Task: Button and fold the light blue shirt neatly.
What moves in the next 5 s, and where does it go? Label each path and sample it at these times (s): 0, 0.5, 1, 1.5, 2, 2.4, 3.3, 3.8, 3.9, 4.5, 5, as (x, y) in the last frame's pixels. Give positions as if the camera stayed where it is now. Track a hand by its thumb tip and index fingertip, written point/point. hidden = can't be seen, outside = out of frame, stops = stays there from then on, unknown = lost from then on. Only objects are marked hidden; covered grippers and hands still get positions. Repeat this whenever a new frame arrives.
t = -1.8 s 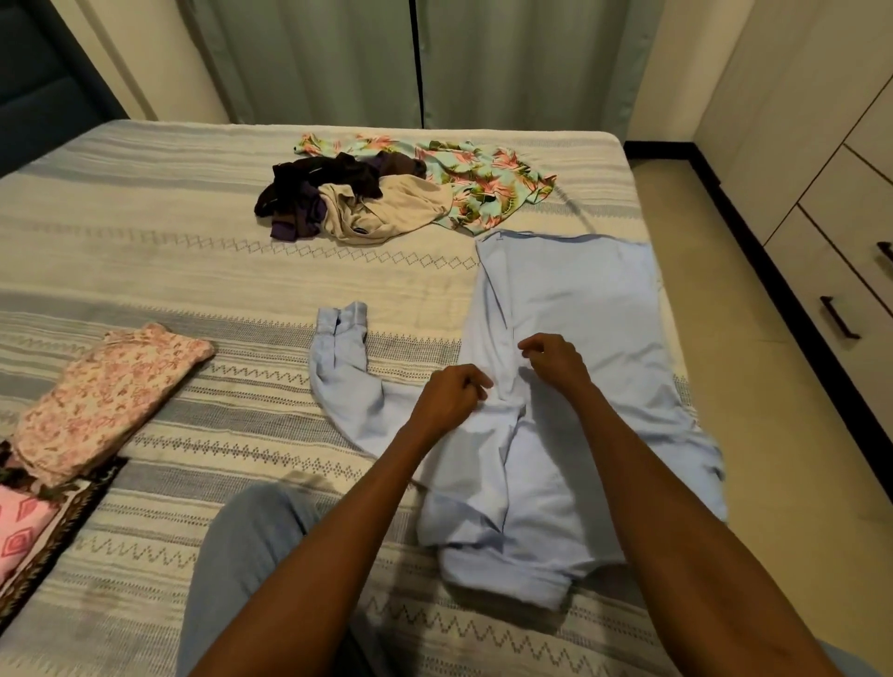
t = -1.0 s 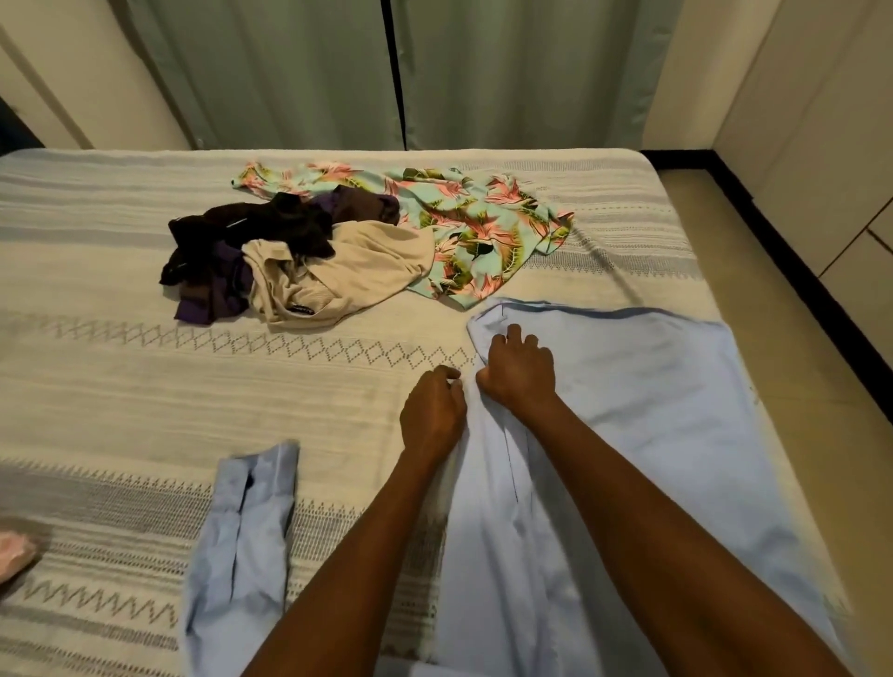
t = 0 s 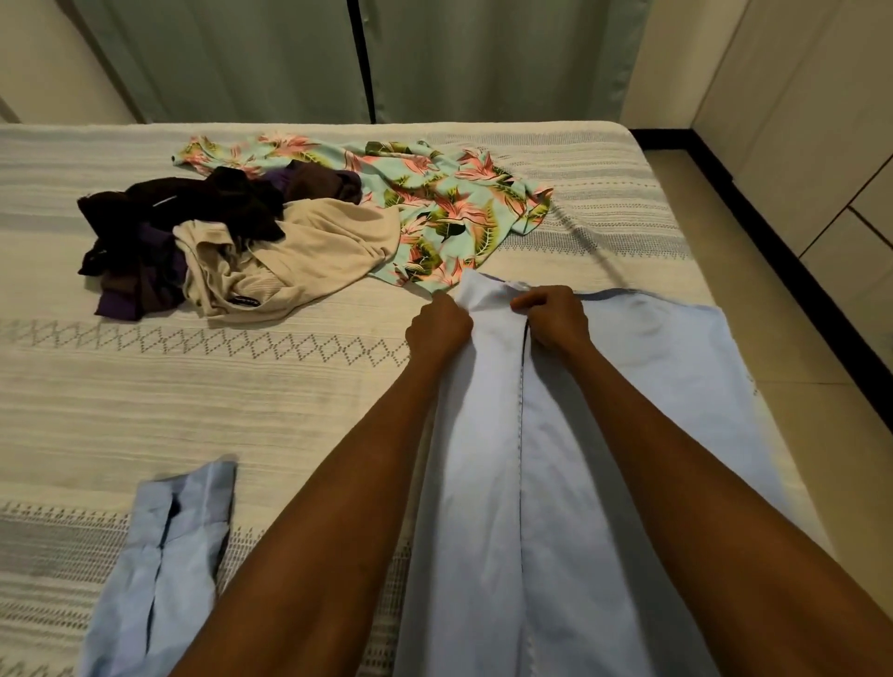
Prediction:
light blue button-up shirt: (572, 544) (604, 608) outside outside outside outside outside outside outside (573, 540) (583, 579)
left hand: (461, 311)/(444, 304) (464, 389)/(451, 361) outside outside (86, 586)/(97, 578) (122, 554)/(126, 566) (454, 559)/(445, 450) (495, 308)/(498, 288) (500, 277)/(499, 262) (477, 331)/(470, 330) (500, 379)/(490, 355)
right hand: (530, 318)/(510, 310) (516, 398)/(526, 391) outside/(536, 652) outside/(492, 667) (195, 557)/(242, 541) (174, 507)/(166, 503) outside/(674, 591) (645, 311)/(634, 292) (633, 285)/(622, 276) (556, 342)/(554, 338) (566, 388)/(586, 369)

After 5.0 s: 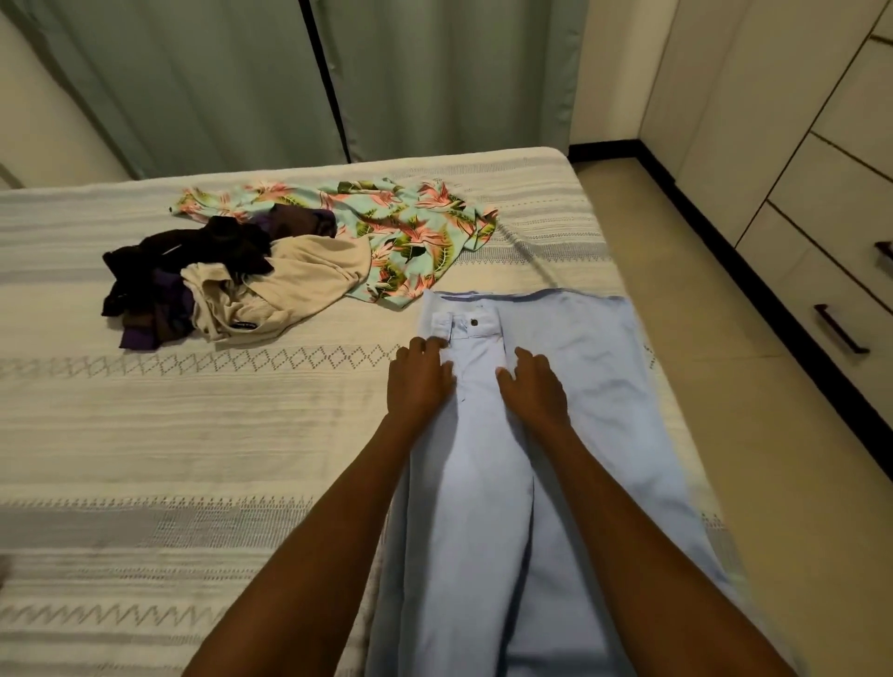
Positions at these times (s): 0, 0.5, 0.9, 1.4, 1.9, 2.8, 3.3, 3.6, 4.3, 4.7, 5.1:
light blue button-up shirt: (523, 510) (543, 591) (541, 676) outside (571, 639) outside outside outside (494, 647) (496, 662) (505, 647)
left hand: (449, 365)/(442, 347) (459, 663)/(436, 568) outside outside (724, 664)/(757, 613) (745, 615)/(708, 600) (529, 616)/(501, 596) (512, 614)/(489, 591) outside/(518, 637) outside/(519, 643) (504, 592)/(499, 544)
right hand: (501, 367)/(520, 352) (504, 634)/(528, 577) outside outside outside outside outside outside outside outside (587, 624)/(574, 606)

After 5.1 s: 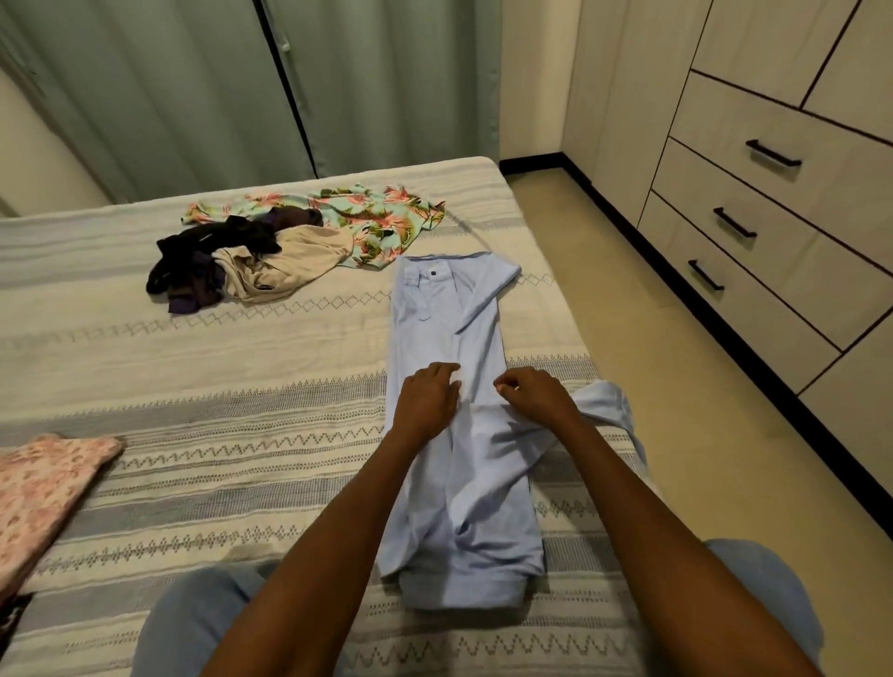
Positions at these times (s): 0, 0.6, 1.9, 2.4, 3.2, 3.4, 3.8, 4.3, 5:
light blue button-up shirt: (460, 415) (465, 384) (458, 423) (467, 425) (458, 418) (455, 415) (476, 428) (473, 438) (471, 404)
left hand: (457, 382)/(453, 365) (483, 303)/(474, 303) (502, 409)/(495, 403) (469, 403)/(464, 403) (547, 399)/(525, 371) (530, 364)/(523, 351) (512, 342)/(513, 349) (522, 379)/(509, 340) (486, 235)/(481, 258)
right hand: (502, 388)/(497, 390) (505, 274)/(509, 283) (530, 419)/(540, 410) (619, 412)/(606, 401) (563, 361)/(545, 337) (560, 369)/(547, 346) (544, 410)/(566, 388) (572, 351)/(547, 325) (542, 221)/(543, 244)

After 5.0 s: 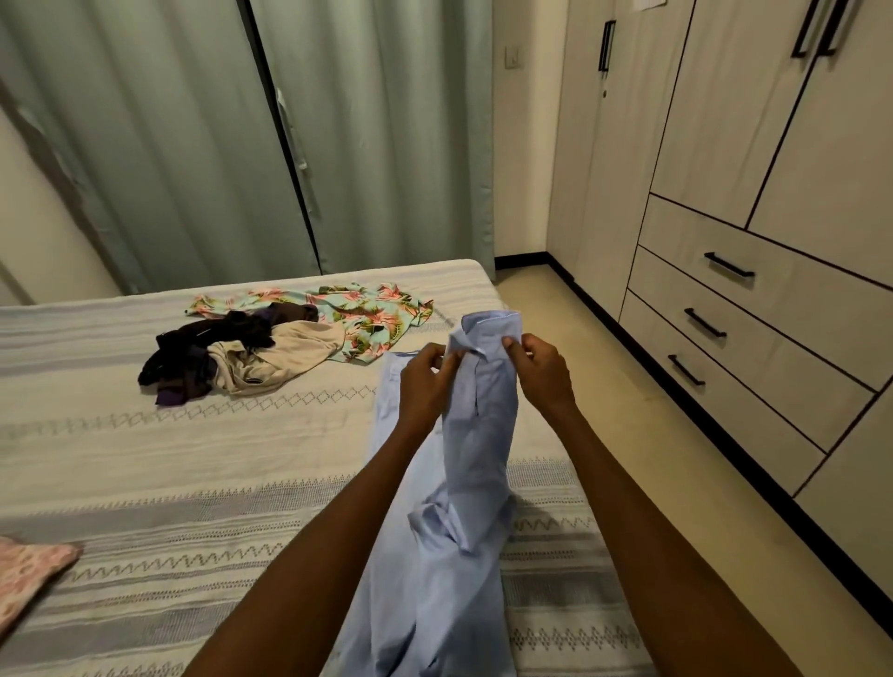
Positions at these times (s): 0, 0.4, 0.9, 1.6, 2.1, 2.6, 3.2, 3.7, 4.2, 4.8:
light blue button-up shirt: (440, 516) (440, 468) (436, 450) (429, 483) (431, 526) (429, 516) (428, 529) (424, 532) (419, 541) (417, 546)
left hand: (456, 349)/(452, 369) (442, 300)/(439, 317) (427, 340)/(420, 359) (424, 397)/(415, 415) (436, 494)/(415, 509) (392, 482)/(394, 506) (396, 533)/(398, 515) (398, 568)/(397, 534) (383, 654)/(384, 611) outside/(336, 640)
right hand: (507, 337)/(509, 356) (477, 302)/(475, 315) (460, 347)/(458, 347) (464, 411)/(473, 403) (472, 492)/(483, 513) (490, 537)/(491, 536) (470, 601)/(470, 598) (460, 662)/(458, 635) outside/(488, 656) outside/(475, 639)

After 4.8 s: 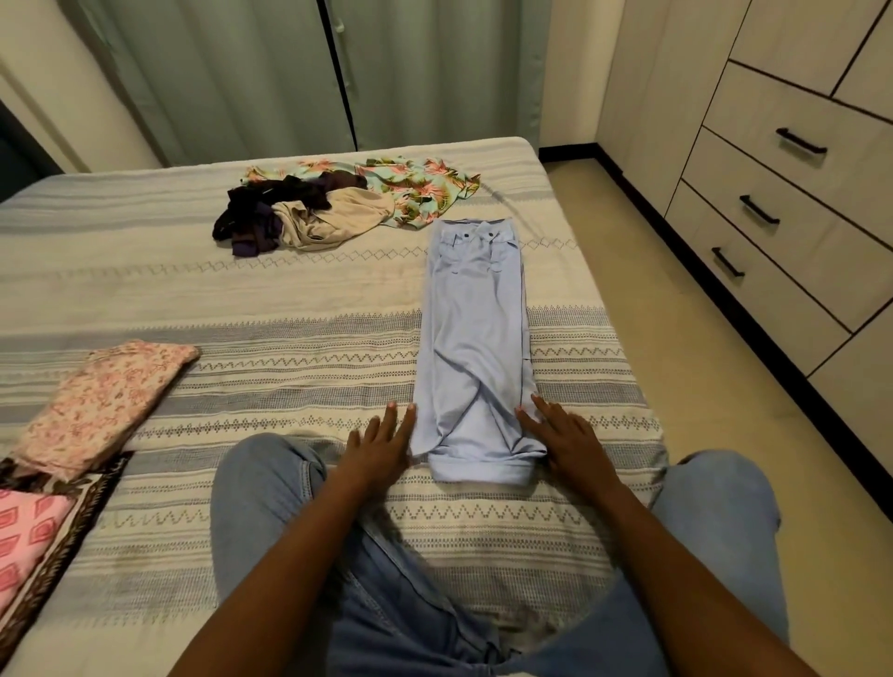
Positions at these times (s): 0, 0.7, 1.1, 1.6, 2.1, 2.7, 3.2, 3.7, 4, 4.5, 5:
light blue button-up shirt: (476, 346) (491, 339) (489, 318) (482, 303) (480, 309) (482, 281) (482, 282) (485, 289) (484, 289) (486, 256) (499, 309)
left hand: (412, 454)/(411, 407) (439, 379)/(441, 388) (435, 291)/(442, 296) (430, 229)/(435, 241) (437, 238)/(427, 244) (442, 315)/(433, 316) (435, 327)/(437, 340) (449, 354)/(446, 324) (443, 350)/(445, 334) (430, 247)/(438, 247) (419, 152)/(425, 167)
right hand: (545, 456)/(520, 411) (560, 391)/(547, 382) (540, 289)/(528, 289) (505, 234)/(505, 239) (509, 242)/(519, 237) (538, 319)/(542, 325) (536, 320)/(539, 331) (529, 358)/(525, 326) (537, 351)/(527, 331) (548, 245)/(548, 241) (568, 147)/(565, 156)

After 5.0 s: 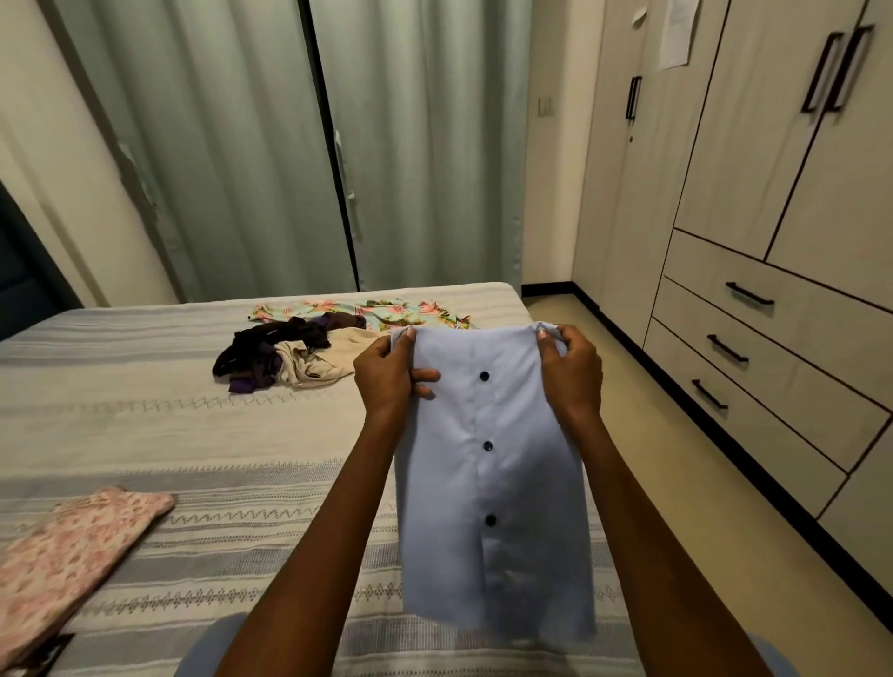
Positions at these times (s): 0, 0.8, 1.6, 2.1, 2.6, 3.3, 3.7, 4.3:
light blue button-up shirt: (488, 475) (479, 546) (475, 547) (475, 543) (453, 544) (163, 548) (105, 388) (147, 429)
left hand: (413, 331)/(418, 341) (409, 541)/(425, 539) (463, 537)/(449, 511) (460, 512)/(447, 483) (429, 508)/(422, 492) (140, 534)/(135, 533) (103, 422)/(102, 413) (212, 469)/(205, 462)
right hand: (544, 327)/(542, 331) (544, 544)/(536, 557) (476, 538)/(491, 502) (486, 507)/(492, 488) (467, 503)/(470, 489) (201, 481)/(203, 474) (168, 375)/(158, 374) (244, 439)/(240, 423)

